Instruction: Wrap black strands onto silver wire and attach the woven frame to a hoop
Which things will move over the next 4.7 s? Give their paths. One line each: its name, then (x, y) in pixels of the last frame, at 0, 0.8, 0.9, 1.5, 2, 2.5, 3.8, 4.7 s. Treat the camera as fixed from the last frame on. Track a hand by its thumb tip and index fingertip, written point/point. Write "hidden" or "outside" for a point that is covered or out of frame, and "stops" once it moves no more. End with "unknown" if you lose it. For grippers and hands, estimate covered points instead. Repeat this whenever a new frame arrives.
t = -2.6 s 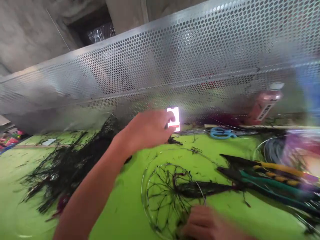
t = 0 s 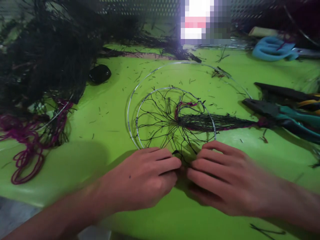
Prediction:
wire ring woven with black netting: (179, 122) (178, 123) (179, 123) (172, 136) (172, 141) (179, 141) (171, 141) (174, 141)
large silver wire hoop: (159, 67) (162, 75) (163, 74) hidden hidden hidden (165, 65) (166, 75)
left hand: (178, 175)/(168, 182) (181, 167)/(181, 165) (185, 167)/(183, 165) (186, 184)/(188, 192) (183, 199)/(187, 200) (198, 196)/(188, 202) (178, 206)/(176, 212) (192, 212)/(186, 223)
right hand: (188, 185)/(189, 178) (191, 170)/(194, 173) (191, 172)/(195, 172) (223, 195)/(219, 202) (212, 198)/(220, 216) (208, 199)/(215, 219) (201, 194)/(197, 204) (197, 203)/(201, 212)

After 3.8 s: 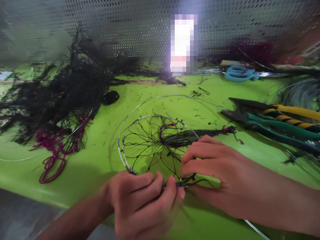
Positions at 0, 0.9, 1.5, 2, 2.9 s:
wire ring woven with black netting: (163, 143) (166, 143) (171, 142) (172, 142) (172, 146)
left hand: (169, 192)/(169, 199) (178, 194)/(176, 205) (181, 182)/(175, 191) (182, 182)/(179, 189) (178, 185)/(174, 194)
right hand: (185, 180)/(180, 186) (184, 190)/(183, 189) (182, 182)/(184, 190) (181, 179)/(180, 188) (187, 178)/(185, 193)

